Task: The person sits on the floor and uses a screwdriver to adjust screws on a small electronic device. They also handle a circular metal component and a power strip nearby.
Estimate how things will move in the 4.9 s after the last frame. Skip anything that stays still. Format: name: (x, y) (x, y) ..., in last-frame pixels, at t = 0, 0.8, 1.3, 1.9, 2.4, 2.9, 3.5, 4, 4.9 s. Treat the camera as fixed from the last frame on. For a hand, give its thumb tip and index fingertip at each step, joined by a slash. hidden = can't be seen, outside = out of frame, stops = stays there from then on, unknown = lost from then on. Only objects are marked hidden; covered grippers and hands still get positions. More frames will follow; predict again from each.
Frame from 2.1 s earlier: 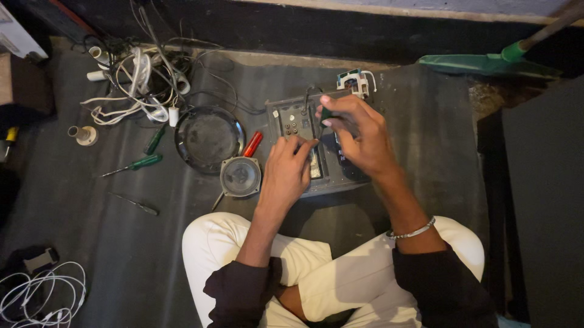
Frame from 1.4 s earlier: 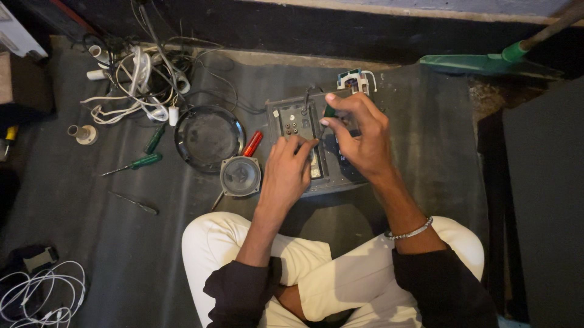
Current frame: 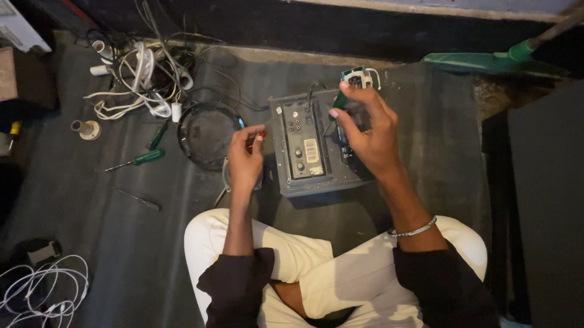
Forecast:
green-handled screwdriver: (336, 108) (348, 107) (349, 106) (348, 107) (347, 111) (347, 111) (348, 109) (349, 110) (334, 118)
left hand: (259, 137)/(261, 127) (257, 157)/(255, 143) (238, 149)/(235, 142) (255, 159)/(250, 158) (261, 162)/(254, 160) (259, 160)/(254, 158) (267, 162)/(256, 160) (261, 152)/(259, 149) (275, 137)/(278, 125)
right hand: (333, 112)/(342, 88) (343, 110)/(358, 88) (342, 107)/(361, 83) (342, 111)/(358, 89) (341, 112)/(358, 90) (341, 114)/(358, 92) (343, 111)/(361, 88) (343, 112)/(361, 90) (334, 118)/(349, 94)

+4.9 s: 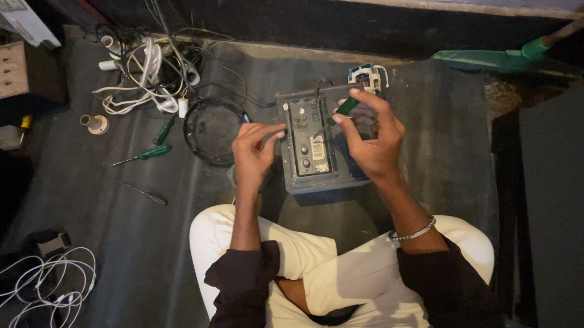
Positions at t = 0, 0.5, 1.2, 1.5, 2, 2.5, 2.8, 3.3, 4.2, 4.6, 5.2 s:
green-handled screwdriver: (338, 116) (336, 116) (316, 123) (311, 125) (309, 127) (309, 128) (309, 128) (301, 121) (299, 115) (296, 120) (305, 118)
left hand: (279, 134)/(282, 122) (283, 137)/(287, 130) (284, 140)/(289, 133) (284, 141)/(288, 133) (285, 140)/(288, 130) (286, 140)/(288, 130) (286, 140)/(289, 130) (286, 140)/(287, 130) (282, 141)/(289, 129) (282, 141)/(289, 129) (293, 140)/(293, 128)
right hand: (337, 116)/(353, 91) (336, 118)/(351, 93) (324, 123)/(334, 103) (321, 126)/(330, 108) (313, 134)/(320, 114) (314, 133)/(324, 117) (312, 136)/(322, 116) (315, 127)/(309, 104) (299, 119)/(296, 97) (304, 120)/(297, 106) (301, 124)/(304, 103)

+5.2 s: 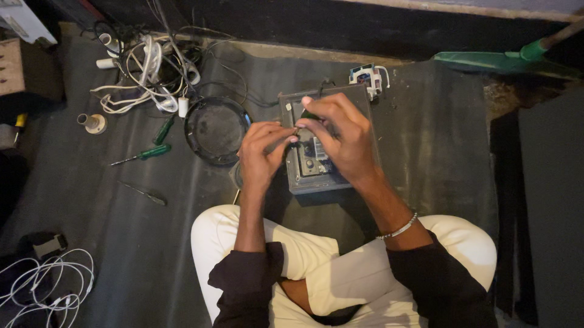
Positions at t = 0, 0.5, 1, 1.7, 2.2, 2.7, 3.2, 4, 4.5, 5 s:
green-handled screwdriver: (306, 118) (300, 121) (304, 119) (310, 116) (297, 121) (297, 124) (292, 128) (291, 127) (292, 127) (299, 123)
right hand: (302, 123)/(305, 102) (308, 123)/(299, 106) (299, 125)/(304, 103) (300, 122)/(310, 95) (303, 124)/(291, 101) (294, 134)/(296, 113) (299, 135)/(283, 115) (296, 130)/(282, 112) (302, 134)/(287, 117) (297, 131)/(298, 110)

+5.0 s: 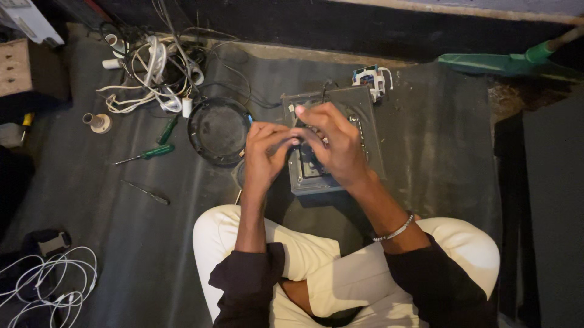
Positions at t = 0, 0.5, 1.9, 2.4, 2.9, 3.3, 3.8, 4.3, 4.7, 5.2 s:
green-handled screwdriver: (300, 124) (296, 127) (299, 120) (296, 122) (295, 125) (287, 128) (288, 126) (292, 121) (295, 125) (293, 127)
right hand: (299, 132)/(299, 111) (299, 131)/(293, 116) (294, 128)/(300, 107) (303, 124)/(296, 109) (292, 130)/(293, 114) (299, 132)/(286, 118) (296, 135)/(286, 117) (298, 125)/(299, 108) (304, 127)/(292, 113) (301, 132)/(290, 116)

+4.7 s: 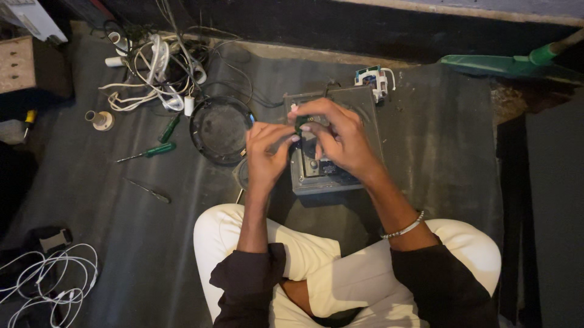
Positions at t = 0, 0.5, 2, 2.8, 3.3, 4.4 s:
right hand: (309, 125)/(298, 111) (306, 130)/(296, 114) (302, 126)/(291, 108) (300, 127)/(289, 112) (292, 128)/(288, 106) (290, 126)/(287, 108)

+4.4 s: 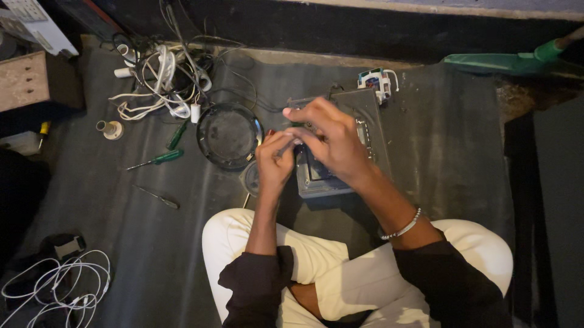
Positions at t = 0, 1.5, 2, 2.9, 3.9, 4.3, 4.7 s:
right hand: (291, 132)/(287, 114) (292, 133)/(289, 115) (297, 128)/(281, 110) (296, 130)/(282, 105) (298, 127)/(290, 113) (310, 131)/(288, 120) (295, 130)/(291, 114)

